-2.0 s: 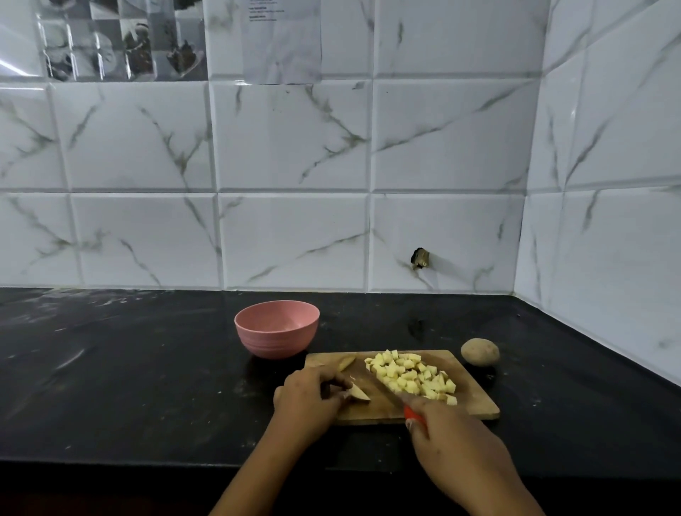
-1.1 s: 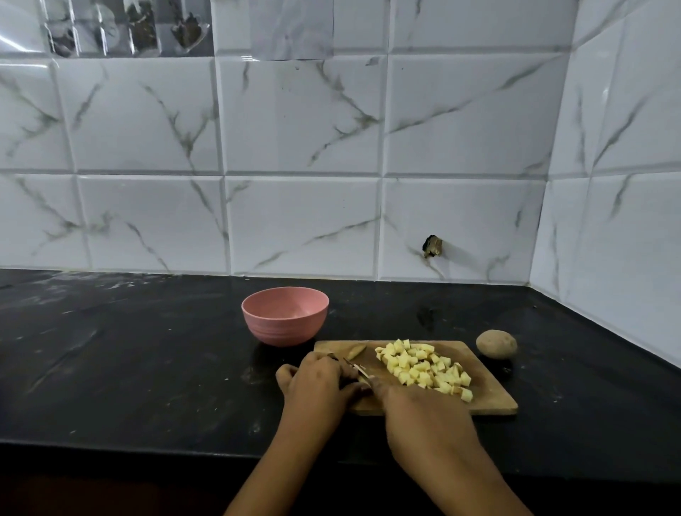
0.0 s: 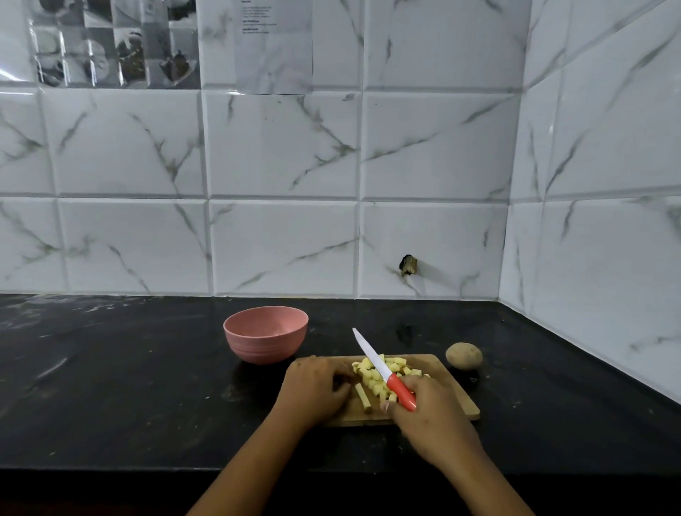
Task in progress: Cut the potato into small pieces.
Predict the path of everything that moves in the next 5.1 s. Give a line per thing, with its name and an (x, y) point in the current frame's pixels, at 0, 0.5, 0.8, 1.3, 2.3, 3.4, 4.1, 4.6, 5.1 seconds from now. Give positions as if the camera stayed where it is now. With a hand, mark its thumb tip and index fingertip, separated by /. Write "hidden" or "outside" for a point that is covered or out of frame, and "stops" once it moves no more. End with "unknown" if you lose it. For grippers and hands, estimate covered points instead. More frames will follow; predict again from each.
red-handled knife: (385, 371) (373, 393) (359, 398) (353, 399) (342, 402) (369, 390) (363, 394) (345, 385) (351, 396)
potato wedge: (345, 387) (355, 396) (354, 393) (345, 399) (336, 400) hidden hidden hidden hidden
potato strip: hidden (339, 369) (339, 369) (339, 369) (339, 369) (342, 365) (334, 389) (339, 391) (340, 393)
left hand: (354, 374)/(364, 365) (357, 389)/(344, 388) (353, 383)/(346, 381) (344, 390)/(346, 385) (332, 400)/(325, 396) (340, 356)/(345, 346) (334, 378)/(350, 371) (341, 380)/(345, 377) (335, 380)/(337, 376)
right hand: (378, 395)/(386, 368) (374, 396)/(373, 366) (379, 421)/(359, 379) (372, 419)/(355, 371) (360, 437)/(343, 384) (384, 411)/(372, 373) (376, 412)/(364, 366) (365, 413)/(348, 367) (362, 420)/(349, 375)

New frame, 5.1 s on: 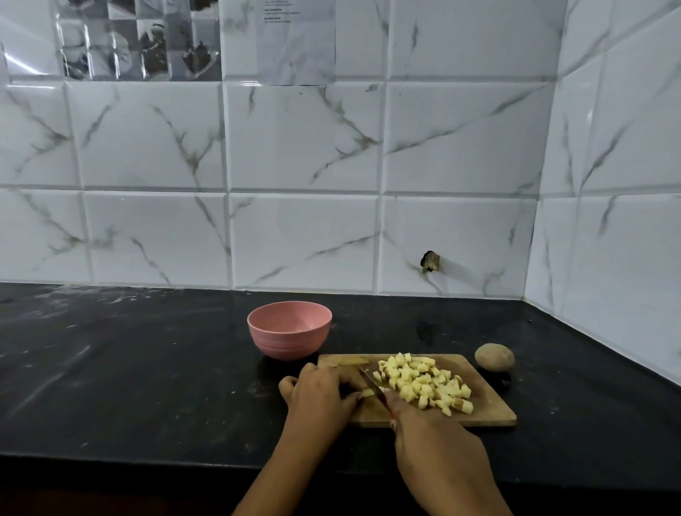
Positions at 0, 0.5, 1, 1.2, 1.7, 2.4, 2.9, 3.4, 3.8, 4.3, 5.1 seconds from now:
red-handled knife: (381, 397) (365, 390) (395, 390) (399, 377) (405, 388) (414, 370) (407, 386) (394, 387) (383, 393) (381, 391) (373, 395)
potato strip: (359, 362) (359, 362) (358, 364) (357, 365) (357, 366) (360, 378) (363, 378) (358, 390) stops
left hand: (363, 379)/(363, 375) (359, 379)/(361, 375) (359, 374)/(357, 367) (366, 362)/(370, 358) (346, 356)/(360, 351) (359, 373)/(360, 361) (363, 377)/(362, 357) (357, 375)/(363, 371) stops
right hand: (393, 422)/(378, 374) (389, 421)/(365, 367) (399, 393)/(390, 358) (399, 395)/(390, 355) (404, 406)/(393, 362) (417, 391)/(412, 352) (407, 394)/(403, 374) (398, 400)/(394, 386) (396, 412)/(381, 372) (397, 403)/(381, 359) (389, 416)/(370, 376)

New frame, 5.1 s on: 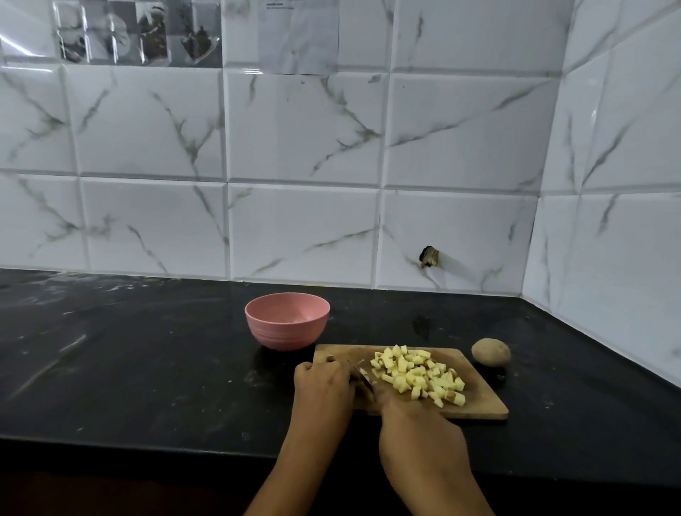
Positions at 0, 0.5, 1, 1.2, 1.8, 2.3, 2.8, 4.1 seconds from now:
red-handled knife: (369, 387) (383, 383) (365, 382) (366, 384) (409, 392) (408, 378) (365, 373) (485, 381)
left hand: (355, 363)/(360, 364) (358, 366)/(357, 361) (346, 361)/(350, 366) (344, 363)/(350, 362) (351, 365)/(362, 357) (357, 365)/(367, 352) (356, 367)/(361, 366) (430, 342)/(434, 342)
right hand: (385, 407)/(367, 368) (395, 390)/(384, 358) (375, 409)/(365, 367) (381, 403)/(366, 367) (418, 393)/(408, 385) (416, 377)/(403, 367) (390, 409)/(369, 364) (498, 386)/(481, 381)

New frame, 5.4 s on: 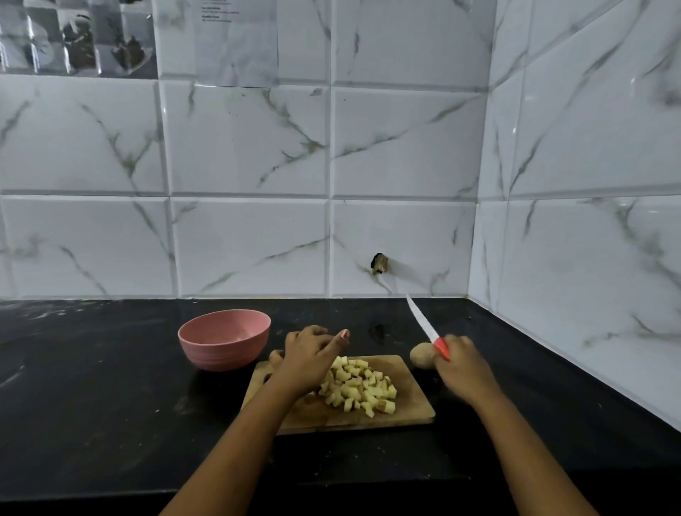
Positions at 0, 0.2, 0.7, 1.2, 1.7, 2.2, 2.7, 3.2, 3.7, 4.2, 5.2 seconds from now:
red-handled knife: (431, 333) (429, 326) (391, 334) (321, 365) (314, 391) (336, 385) (342, 388) (353, 379) (352, 394) (323, 371) (377, 365)
unpeeled potato: (425, 355) (423, 353) (368, 348) (273, 359) (298, 371) (295, 372) (298, 374) (297, 372) (303, 379) stops
left hand: (348, 329)/(348, 344) (325, 325)/(334, 342) (309, 342)/(317, 340) (280, 372)/(288, 336) (300, 383)/(316, 345) (303, 380)/(311, 336) (307, 390)/(312, 339) (306, 385)/(306, 341) (304, 375)/(307, 352) stops
right hand: (431, 351)/(436, 352) (406, 352)/(425, 334) (350, 369)/(366, 329) (325, 369)/(325, 350) (322, 400)/(317, 392) (349, 389)/(338, 361) (354, 384)/(344, 358) (364, 379)/(350, 358) (362, 392)/(349, 366) (334, 380)/(331, 344) (390, 369)/(383, 370)

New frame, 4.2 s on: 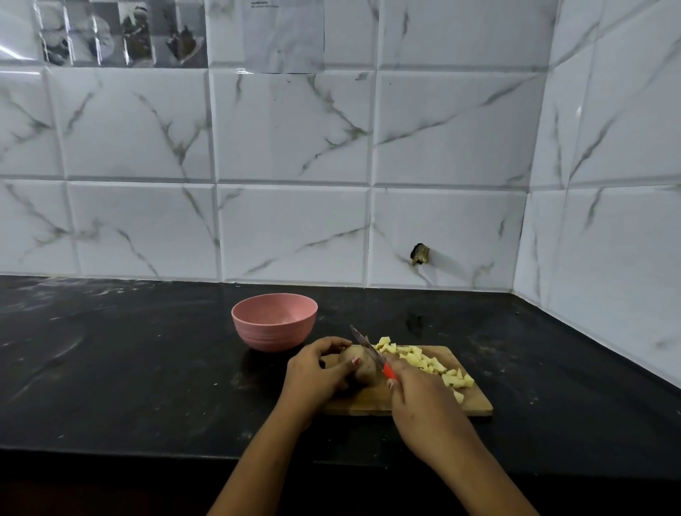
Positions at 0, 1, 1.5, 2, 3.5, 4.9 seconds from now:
red-handled knife: (378, 356) (435, 353) (374, 357) (361, 347) (390, 360) (446, 296)
unpeeled potato: (359, 365) (358, 365) (361, 365) (355, 363) (338, 362) (377, 357)
potato half: hidden hidden hidden hidden (374, 359) (438, 325)
left hand: (355, 357)/(352, 341) (353, 358)/(357, 341) (352, 360)/(353, 336) (352, 361)/(352, 336) (353, 369)/(342, 333) (389, 357)/(382, 330)
right hand: (390, 365)/(384, 330) (449, 358)/(441, 358) (384, 379)/(381, 365) (370, 381)/(372, 367) (400, 380)/(400, 382) (429, 334)/(444, 322)

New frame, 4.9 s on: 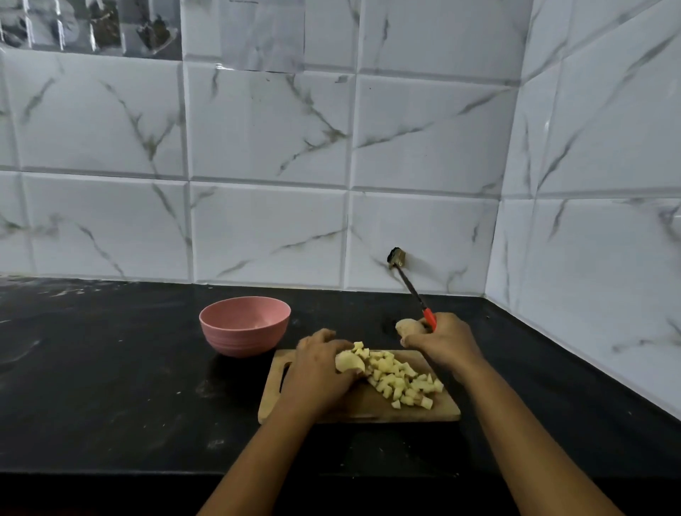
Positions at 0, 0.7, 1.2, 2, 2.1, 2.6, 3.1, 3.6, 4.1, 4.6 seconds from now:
red-handled knife: (419, 301) (386, 307) (365, 351) (347, 383) (345, 383) (345, 390) (352, 384) (343, 386) (348, 389) (354, 392)
unpeeled potato: (349, 363) (326, 375) (332, 393) stops
potato half: (411, 330) (394, 335) (409, 353) stops
left hand: (361, 363)/(356, 335) (343, 397)/(325, 341) (320, 396)/(337, 397) (326, 385)/(327, 362) (326, 382)/(326, 360) (330, 386)/(326, 359) (331, 385)/(329, 358) (329, 386)/(325, 358) (329, 386)/(325, 359) (329, 388)/(326, 367)
right hand: (401, 340)/(417, 326) (382, 321)/(383, 328) (365, 370)/(360, 365) (365, 397)/(352, 349) (360, 397)/(348, 356) (356, 412)/(341, 385) (358, 388)/(344, 360) (346, 408)/(348, 409) (351, 424)/(346, 411) (358, 400)/(362, 405)

